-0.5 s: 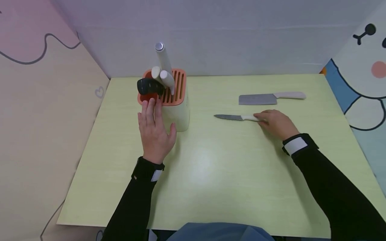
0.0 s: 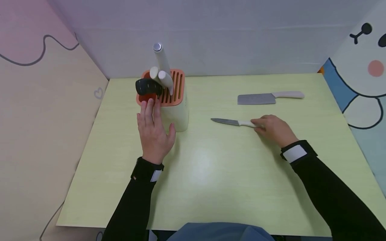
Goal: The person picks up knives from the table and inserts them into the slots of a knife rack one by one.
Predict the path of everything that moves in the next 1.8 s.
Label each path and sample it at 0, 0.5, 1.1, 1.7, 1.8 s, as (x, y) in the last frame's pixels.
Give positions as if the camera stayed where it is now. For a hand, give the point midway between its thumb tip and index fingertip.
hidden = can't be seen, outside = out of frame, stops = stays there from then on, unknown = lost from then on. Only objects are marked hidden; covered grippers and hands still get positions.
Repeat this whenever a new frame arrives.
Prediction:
right hand: (253, 125) (256, 127) (255, 125) (258, 113) unknown

